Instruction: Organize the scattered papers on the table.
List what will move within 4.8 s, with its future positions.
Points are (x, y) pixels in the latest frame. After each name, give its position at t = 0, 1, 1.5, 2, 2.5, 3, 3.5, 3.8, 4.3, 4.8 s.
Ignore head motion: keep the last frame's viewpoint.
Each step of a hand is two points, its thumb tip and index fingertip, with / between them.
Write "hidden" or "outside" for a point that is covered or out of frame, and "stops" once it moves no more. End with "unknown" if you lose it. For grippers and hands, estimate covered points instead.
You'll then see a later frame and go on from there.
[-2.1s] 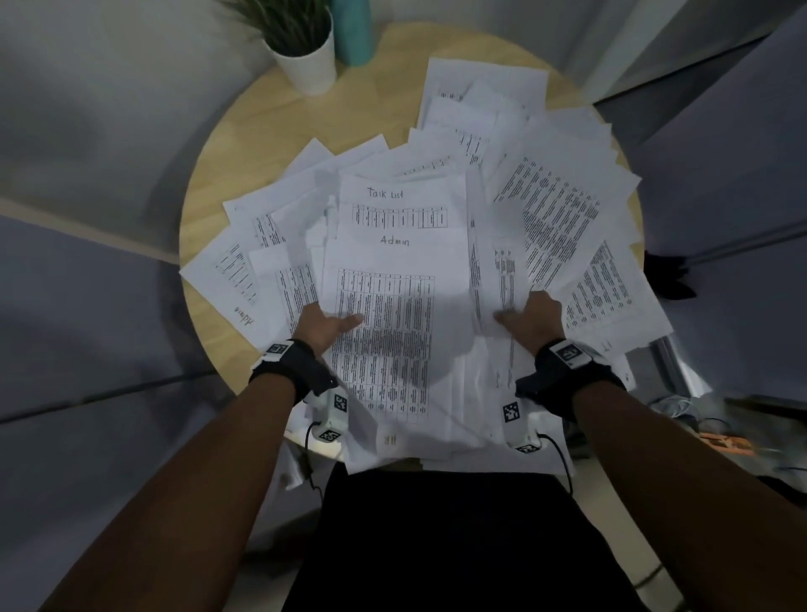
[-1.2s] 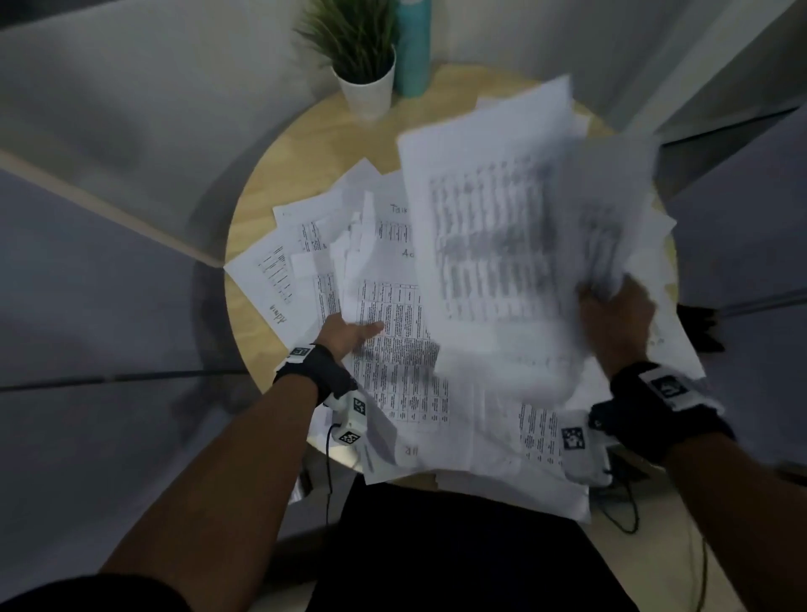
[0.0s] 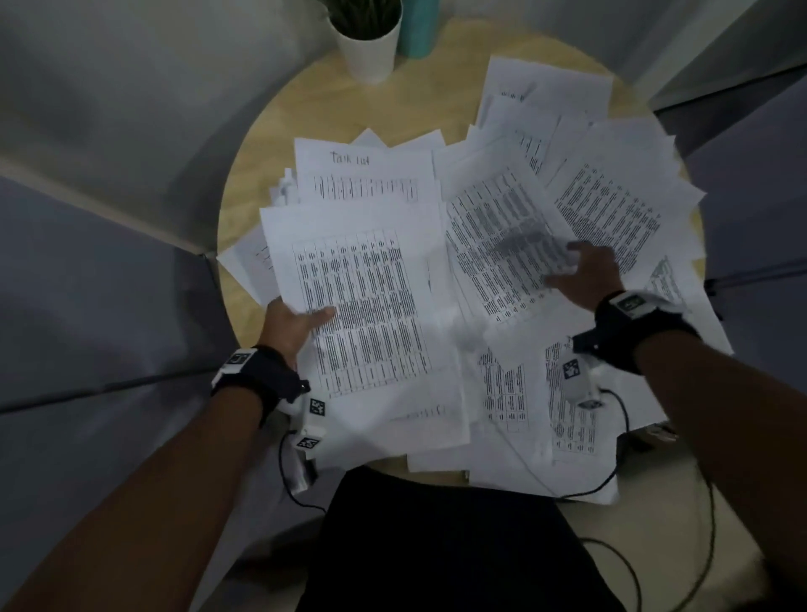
thick stack of printed papers: (359, 313) (366, 302) (371, 309) (351, 316) (412, 303) (405, 321) (408, 322) (407, 325) (402, 342) (398, 329)
few printed table sheets: (502, 246) (524, 306) (520, 268) (476, 244) (422, 301) hidden hidden hidden hidden hidden
bunch of sheets with Admin page: hidden hidden hidden hidden (516, 254) (508, 253) (618, 141) (578, 142) (423, 349) (420, 318)
left hand: (339, 307)/(321, 296) (347, 292)/(332, 281) (352, 300)/(333, 273) (336, 252)/(341, 263) (374, 307)/(354, 295) (364, 328)/(346, 311) (381, 318)/(339, 309) (380, 318)/(335, 310) (314, 282)/(319, 289) (314, 278)/(345, 295)
right hand: (538, 283)/(566, 251) (540, 350)/(553, 349) (564, 287)/(583, 258) (489, 265)/(517, 238) (457, 321)/(484, 302) (498, 282)/(521, 271) (657, 138)/(664, 141) (633, 184)/(643, 175) (481, 328)/(507, 295) (498, 336)/(499, 295)

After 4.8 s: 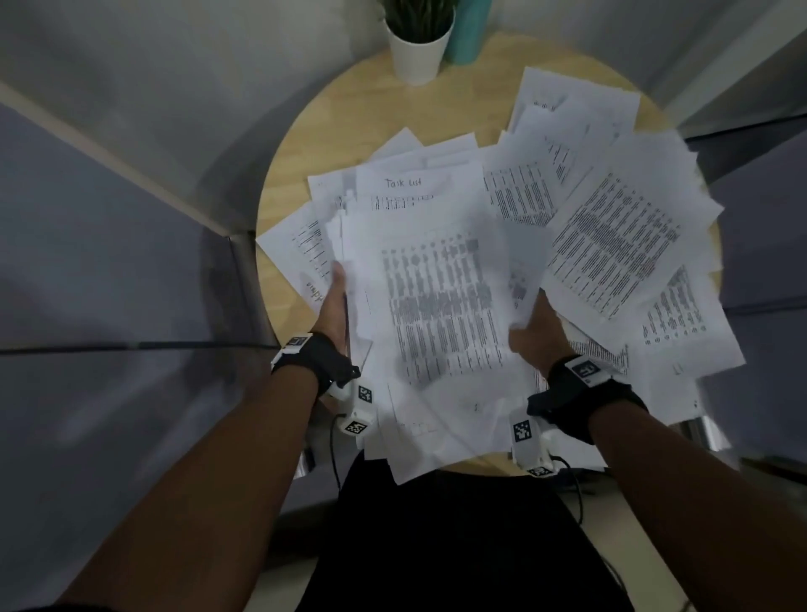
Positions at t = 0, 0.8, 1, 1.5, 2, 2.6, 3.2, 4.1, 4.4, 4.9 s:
thick stack of printed papers: (422, 315) (407, 297) (402, 302) (401, 300) (400, 302) (379, 307) (414, 301) (441, 294) (447, 303) (438, 291)
printed table sheets: (612, 244) (609, 240) (584, 230) (574, 238) (537, 258) (532, 228) (425, 317) hidden hidden hidden
printed table sheet: hidden hidden hidden hidden hidden hidden (551, 198) (631, 89) (669, 104) (529, 267)
left hand: (351, 257)/(374, 280) (389, 277)/(357, 261) (391, 275)/(348, 273) (383, 275)/(349, 267) (384, 276)/(344, 272) (381, 271)/(365, 269) (390, 274)/(363, 281) (413, 263)/(399, 271) (421, 256)/(404, 263) (431, 235)/(404, 252)
right hand: (517, 331)/(521, 293) (628, 269)/(691, 265) (613, 244)/(665, 258) (635, 238)/(637, 238) (563, 247)/(584, 235) (562, 240)/(576, 229) (458, 298)/(474, 290) (638, 143)/(652, 155) (659, 183)/(670, 180) (561, 306)/(565, 296)

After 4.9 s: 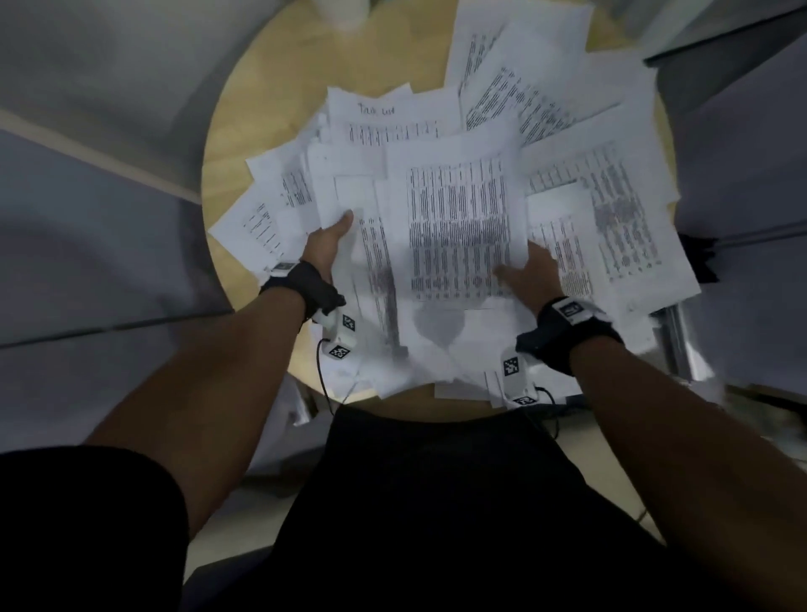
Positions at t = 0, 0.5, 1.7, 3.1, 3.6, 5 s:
thick stack of printed papers: (378, 259) (409, 252) (381, 257) (407, 263) (405, 261) (413, 235)
printed table sheet: (456, 231) (416, 240) hidden hidden hidden hidden
printed table sheets: (565, 252) (543, 293) (481, 226) (407, 269) hidden hidden
printed table sheets: (612, 215) (612, 215) (612, 215) (574, 251) (588, 262) (402, 224)
left hand: (358, 206)/(346, 220) (376, 253)/(354, 249) (372, 222)/(350, 238) (382, 245)/(351, 251) (380, 245)/(343, 252) (357, 179)/(365, 188)
right hand: (496, 265)/(503, 255) (514, 254)/(528, 247) (511, 212)/(547, 180) (605, 228)/(637, 205) (625, 238)/(683, 224) (456, 206)/(469, 178)

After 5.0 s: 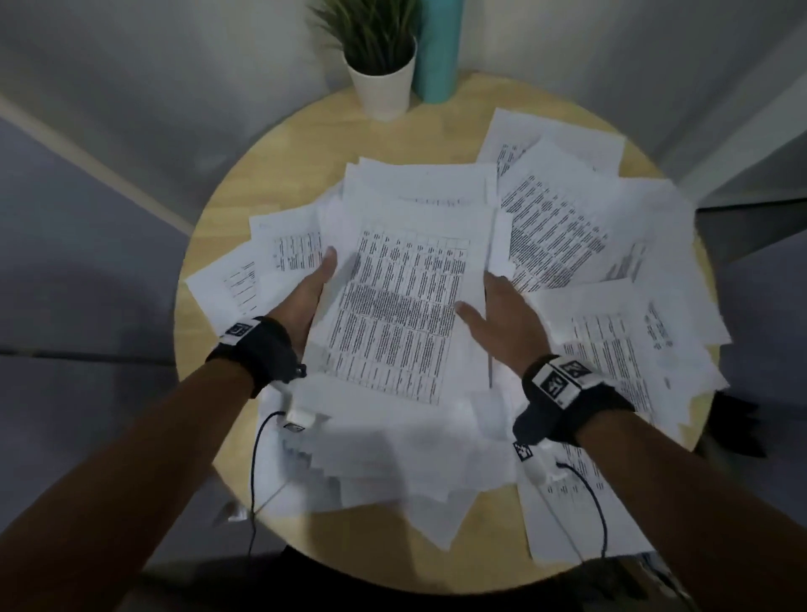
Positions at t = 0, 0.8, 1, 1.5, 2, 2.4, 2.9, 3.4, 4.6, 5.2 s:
thick stack of printed papers: (401, 322) (407, 319) (408, 313) (401, 358) (373, 360) (373, 358) (379, 365) (376, 367) (379, 410) (394, 396)
printed table sheets: (397, 309) (399, 313) (398, 316) (393, 361) hidden hidden hidden hidden hidden hidden
printed table sheets: (599, 366) (599, 366) (599, 366) (599, 366) (599, 355) (584, 383) (616, 322) (522, 326) (398, 343) (396, 348)
loose sheets with handwritten Admin label: hidden hidden hidden hidden hidden hidden hidden (647, 376) (647, 376) (608, 335)
left hand: (345, 246)/(360, 261) (372, 302)/(374, 284) (368, 309)/(369, 285) (350, 367)/(342, 319) (329, 364)/(326, 340) (326, 364)/(326, 341) (330, 376)/(325, 347) (331, 379)/(320, 353) (299, 382)/(334, 366) (328, 388)/(337, 358)
right hand: (457, 300)/(478, 275) (472, 297)/(477, 269) (473, 298)/(494, 259) (471, 377)/(476, 339) (615, 404)/(683, 369) (597, 421)/(647, 438) (629, 389)/(665, 405) (501, 414)/(538, 350) (436, 384)/(472, 307) (645, 329)/(680, 331)

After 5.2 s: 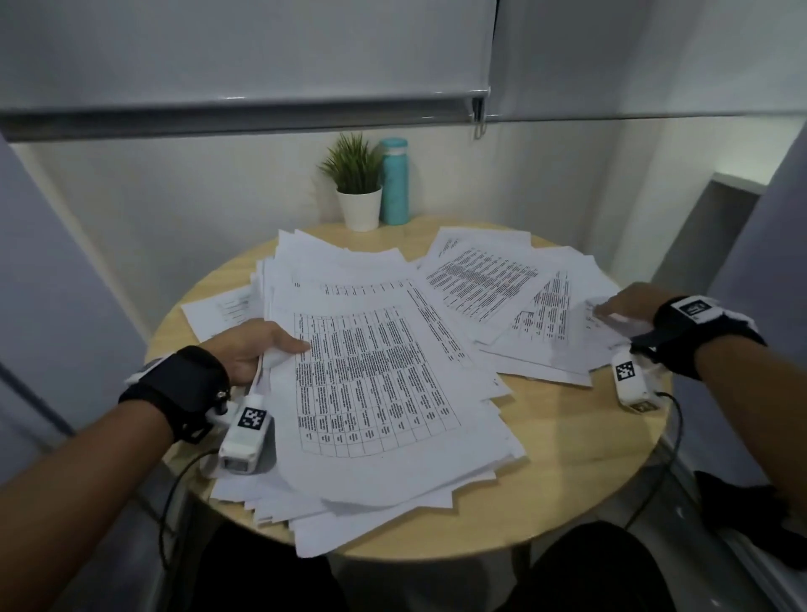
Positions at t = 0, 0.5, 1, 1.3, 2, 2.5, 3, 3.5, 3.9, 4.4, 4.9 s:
thick stack of printed papers: (372, 385) (374, 374) (375, 372) (377, 371) (377, 371) (357, 420) (367, 392) (372, 384) (379, 384) (376, 368) (378, 370)
loose sheets with handwritten Admin label: (555, 309) (547, 302) (550, 281) (554, 281) (477, 289) (416, 295) (440, 320) (415, 336) (419, 333) (373, 333) (375, 339)
printed table sheet: hidden hidden hidden hidden hidden hidden hidden (497, 268) (497, 268) (497, 268) (489, 282)
left hand: (305, 355)/(315, 346) (319, 344)/(328, 338) (323, 341)/(324, 338) (327, 344)/(334, 338) (326, 345)/(320, 343) (289, 340)/(285, 343) (321, 300)/(333, 315) (327, 330)/(325, 337) (328, 346)/(328, 337) (332, 327)/(328, 326) (331, 339)/(334, 324)
right hand: (584, 310)/(615, 317) (586, 292)/(621, 283) (586, 261)/(613, 256) (609, 243)/(623, 244) unknown

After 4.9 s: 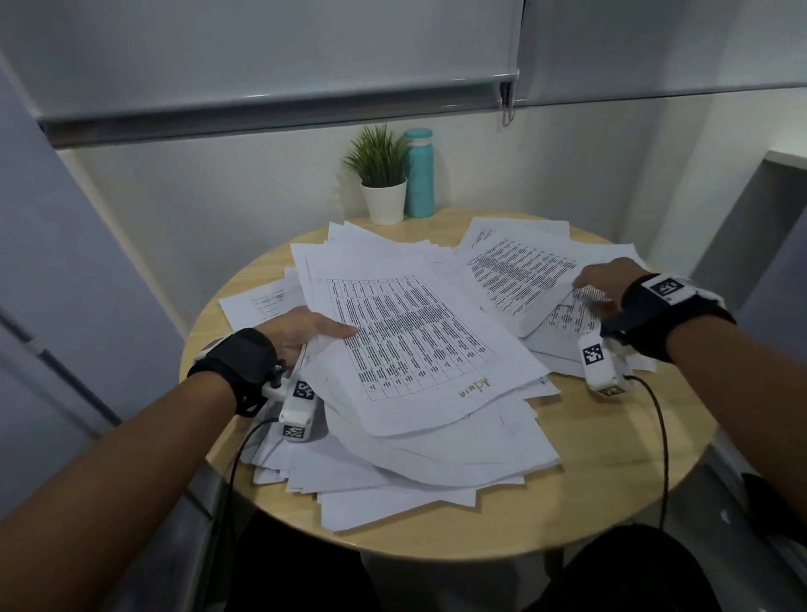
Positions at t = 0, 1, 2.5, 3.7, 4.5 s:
printed table sheet: (520, 275) (533, 119) (407, 342) hidden hidden
printed table sheet: hidden (541, 296) (540, 267) (423, 318) (417, 331)
pair of printed sheets: hidden hidden hidden (581, 278) (560, 291)
left hand: (360, 335)/(362, 319) (362, 332)/(362, 318) (357, 335)/(359, 327) (359, 312)/(356, 319) (359, 332)/(363, 325)
right hand: (569, 314)/(577, 282) (548, 101)/(540, 98) (562, 293)/(582, 288) (474, 354)/(471, 337) (593, 321)/(624, 316)

